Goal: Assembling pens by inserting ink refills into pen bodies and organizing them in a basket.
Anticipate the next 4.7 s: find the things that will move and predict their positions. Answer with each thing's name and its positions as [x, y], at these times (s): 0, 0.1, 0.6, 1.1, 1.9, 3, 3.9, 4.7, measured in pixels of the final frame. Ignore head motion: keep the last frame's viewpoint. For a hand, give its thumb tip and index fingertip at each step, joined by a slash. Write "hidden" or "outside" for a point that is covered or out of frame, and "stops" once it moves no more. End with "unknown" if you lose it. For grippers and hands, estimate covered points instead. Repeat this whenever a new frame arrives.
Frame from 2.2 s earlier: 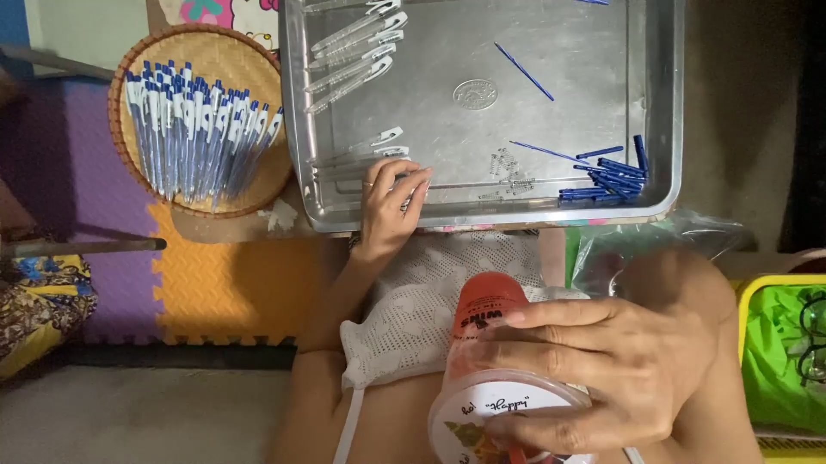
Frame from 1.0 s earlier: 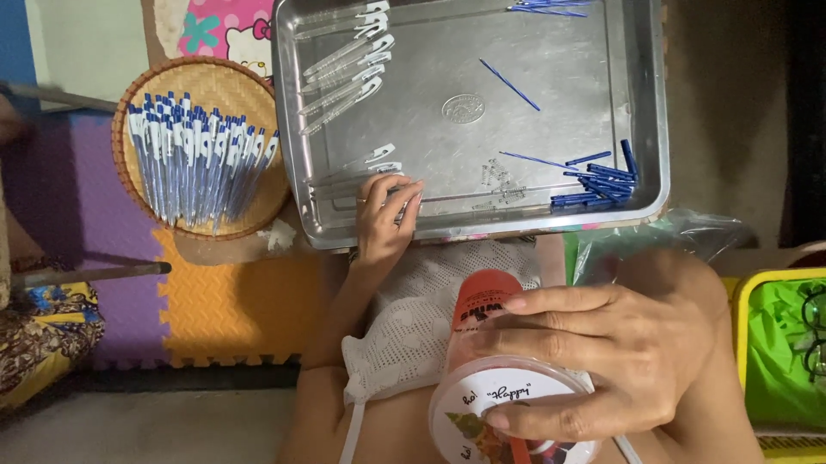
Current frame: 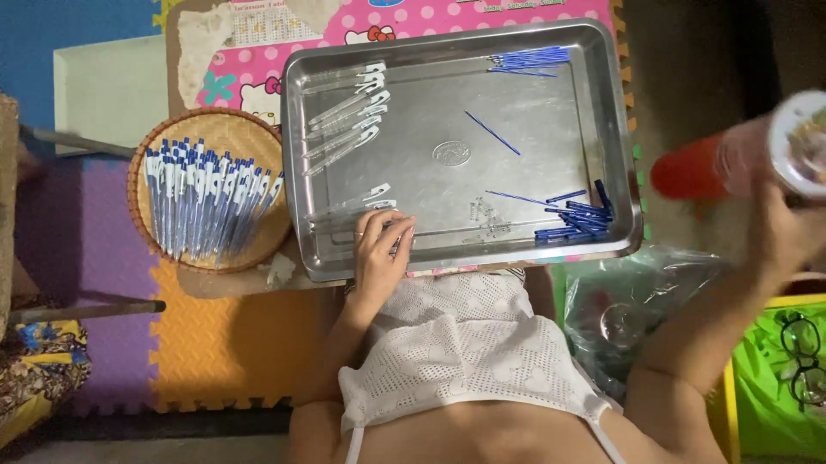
lidded plastic cup of red drink: [742, 157] [753, 144] [730, 233] [708, 245] stops
thin blue ink refill: [492, 133] [492, 133] [492, 133] [492, 133] [492, 133] [493, 138] [525, 102] [573, 192]
left hand: [412, 231]/[414, 219] [412, 229]/[414, 219] [412, 233]/[414, 223] [410, 235]/[412, 226] [409, 228]/[412, 219] [409, 167]/[405, 157] [471, 236]/[470, 228] [463, 227]/[467, 220]
right hand: [764, 169]/[801, 148] [745, 146]/outside [733, 215]/[803, 262] [695, 231]/[761, 284] [536, 256]/[535, 254] [501, 155]/[522, 139] [542, 114]/[544, 108] [584, 187]/[586, 188]

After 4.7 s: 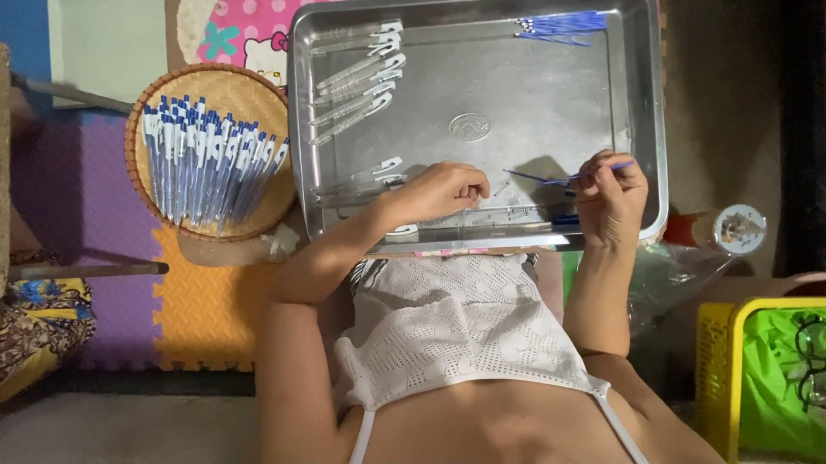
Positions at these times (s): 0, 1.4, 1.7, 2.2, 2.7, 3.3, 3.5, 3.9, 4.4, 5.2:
thin blue ink refill: [594, 173] [558, 179] [555, 179] [557, 179] [558, 177] [560, 204] [545, 205] [527, 209] [488, 216] [525, 194]
left hand: [474, 206]/[479, 199] [475, 213]/[455, 215] [472, 210]/[450, 219] [445, 212]/[455, 198] [436, 213]/[433, 212] [467, 212]/[471, 198] [466, 212]/[470, 200] [467, 219]/[477, 214] [474, 234]/[472, 230] [380, 195]/[380, 189]
right hand: [605, 168]/[606, 169] [589, 166]/[576, 166] [587, 166]/[574, 165] [590, 166]/[577, 164] [591, 164]/[577, 163] [598, 204]/[588, 196] [585, 204]/[576, 198] [565, 205]/[554, 202] [505, 214]/[494, 212] [548, 193]/[536, 187]

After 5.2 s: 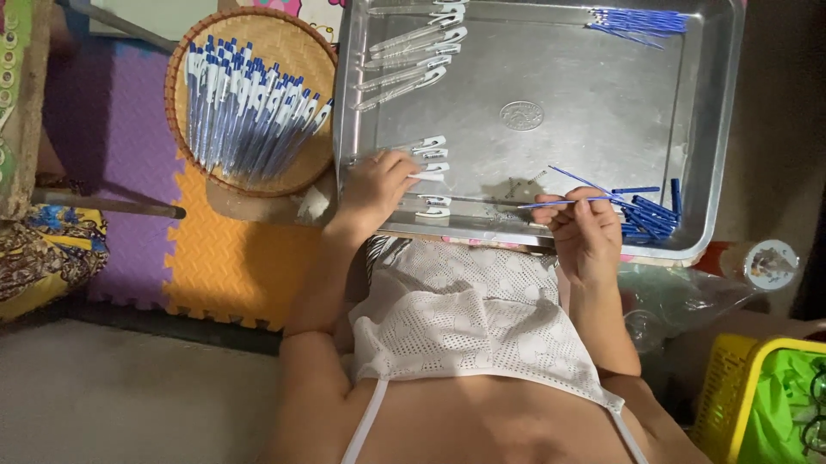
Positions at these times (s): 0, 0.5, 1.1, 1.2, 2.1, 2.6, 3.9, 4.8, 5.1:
thin blue ink refill: [565, 201] [554, 213] [550, 199] [541, 198] hidden hidden hidden hidden hidden
clear pen barrel with white clip: [416, 175] [449, 195] [450, 215] [460, 220] [455, 214] [456, 215] [510, 212] [521, 207] [521, 202]
blue pen plunger: hidden hidden hidden hidden hidden hidden [577, 193] [561, 183] [565, 181]
small metal spring: [529, 206] [503, 202] [502, 204] hidden hidden hidden hidden hidden hidden
left hand: [414, 178]/[416, 173] [451, 198]/[452, 192] [461, 216]/[462, 203] [470, 226]/[468, 212] [451, 209]/[443, 199] [455, 210]/[447, 200] [517, 218]/[512, 204] [515, 216]/[506, 207] [514, 209]/[507, 203]
right hand: [586, 204]/[574, 196] [563, 212]/[549, 210] [552, 199]/[539, 194] [541, 199]/[525, 194] [621, 190]/[619, 184] [636, 205]/[637, 195] [581, 190]/[586, 189] [547, 180]/[544, 182] [555, 178]/[551, 181]

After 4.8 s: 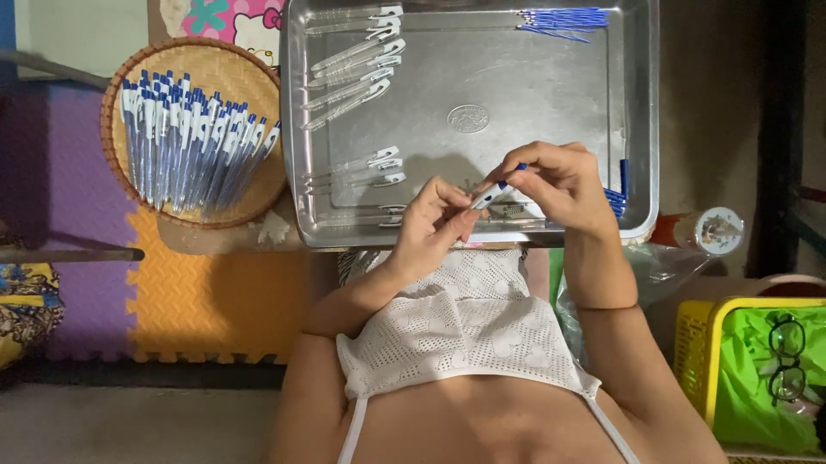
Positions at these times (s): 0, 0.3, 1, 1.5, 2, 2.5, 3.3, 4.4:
clear pen barrel with white clip: [475, 205] [474, 200] [501, 191] [503, 192] [506, 201] [508, 208] [502, 201] [472, 207]
blue pen plunger: [512, 175] [515, 174] [535, 152] [530, 152] [533, 164] [535, 172] [527, 170] hidden
left hand: [475, 212]/[465, 204] [472, 205]/[466, 201] [496, 217]/[503, 197] [487, 237]/[505, 208] [488, 245]/[507, 212] [492, 249]/[511, 217] [489, 244]/[505, 211] [469, 207]/[475, 195]
right hand: [499, 174]/[496, 176] [505, 171]/[502, 175] [524, 157]/[512, 164] [540, 150]/[535, 137] [540, 164]/[541, 154] [534, 170]/[543, 162] [539, 170]/[515, 165] [522, 179]/[487, 213]

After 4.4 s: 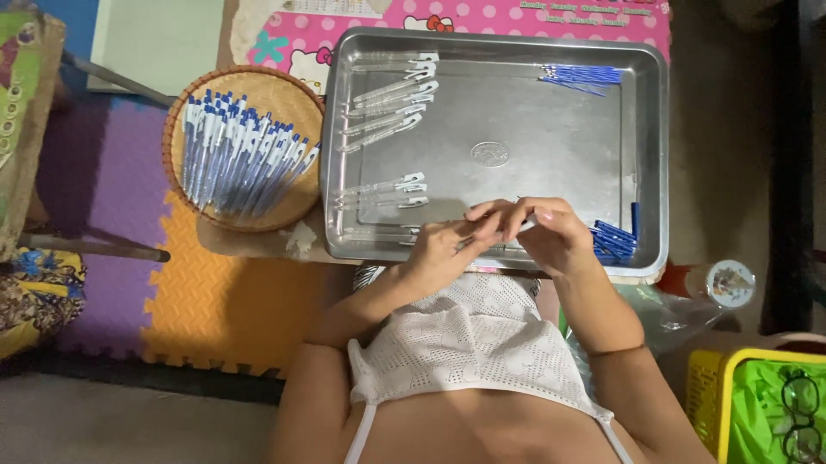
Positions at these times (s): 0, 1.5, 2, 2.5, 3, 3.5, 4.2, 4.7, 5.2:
thin blue ink refill: hidden [533, 206] [533, 206] [533, 206] [533, 206] [533, 206] [552, 200] [570, 199] [565, 206]
clear pen barrel with white clip: [493, 233] [488, 218] [165, 123] [179, 118] hidden hidden hidden hidden hidden
small metal spring: hidden hidden hidden hidden hidden hidden hidden [505, 184] [513, 202]
left hand: [489, 235]/[496, 225] [478, 227]/[488, 202] [169, 141]/[161, 127] [177, 129]/[171, 118] [258, 123]/[247, 96] [488, 226]/[498, 213] [503, 189]/[500, 181] [519, 190]/[525, 177] [516, 208]/[521, 197]
right hand: [542, 209]/[508, 238] [483, 243]/[510, 178] [526, 218]/[539, 180] [524, 221]/[531, 186] [527, 219]/[534, 187] [624, 202]/[617, 199] [563, 218]/[569, 212] [570, 223]/[578, 218] [574, 229]/[579, 226]

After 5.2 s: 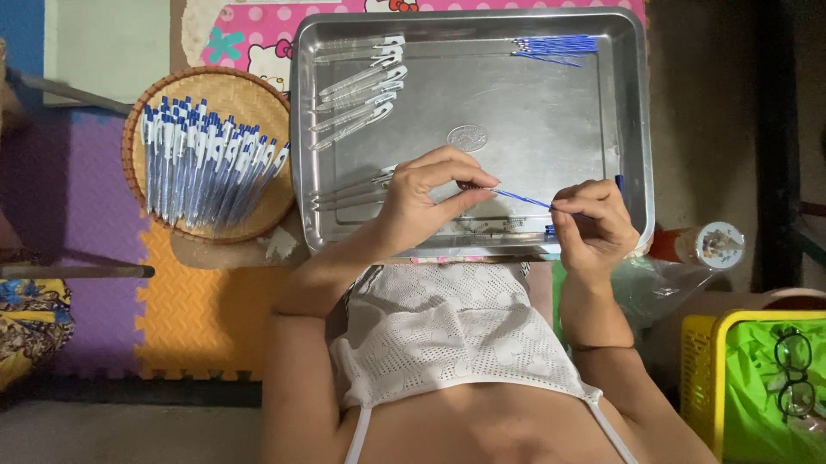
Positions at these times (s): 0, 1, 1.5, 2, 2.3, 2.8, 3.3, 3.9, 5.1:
thin blue ink refill: [529, 200] [525, 204] [487, 200] [485, 194] [490, 200] hidden hidden hidden hidden
clear pen barrel with white clip: hidden [376, 178] [397, 188] [409, 202] [424, 220] [432, 237] [421, 234] [438, 234] [456, 212]
blue pen plunger: [618, 187] [618, 187] [618, 187] [618, 187] [618, 187] [618, 187] [616, 184] [586, 188] [504, 219]
small metal spring: [488, 188] [513, 205] [472, 197] [467, 193] hidden hidden hidden hidden hidden
left hand: [491, 194]/[495, 182] [375, 177]/[374, 162] [392, 194]/[383, 183] [399, 208]/[405, 196] [412, 225]/[425, 215] [436, 249]/[438, 241] [422, 237]/[429, 229] [440, 239]/[447, 229] [460, 220]/[470, 209]
right hand: [554, 208]/[559, 204] [556, 196]/[540, 192] [523, 190]/[503, 192] [519, 191]/[498, 189] [487, 204]/[473, 208] [448, 221]/[440, 201] [625, 190]/[628, 184] [581, 190]/[583, 172] [499, 228]/[501, 216]

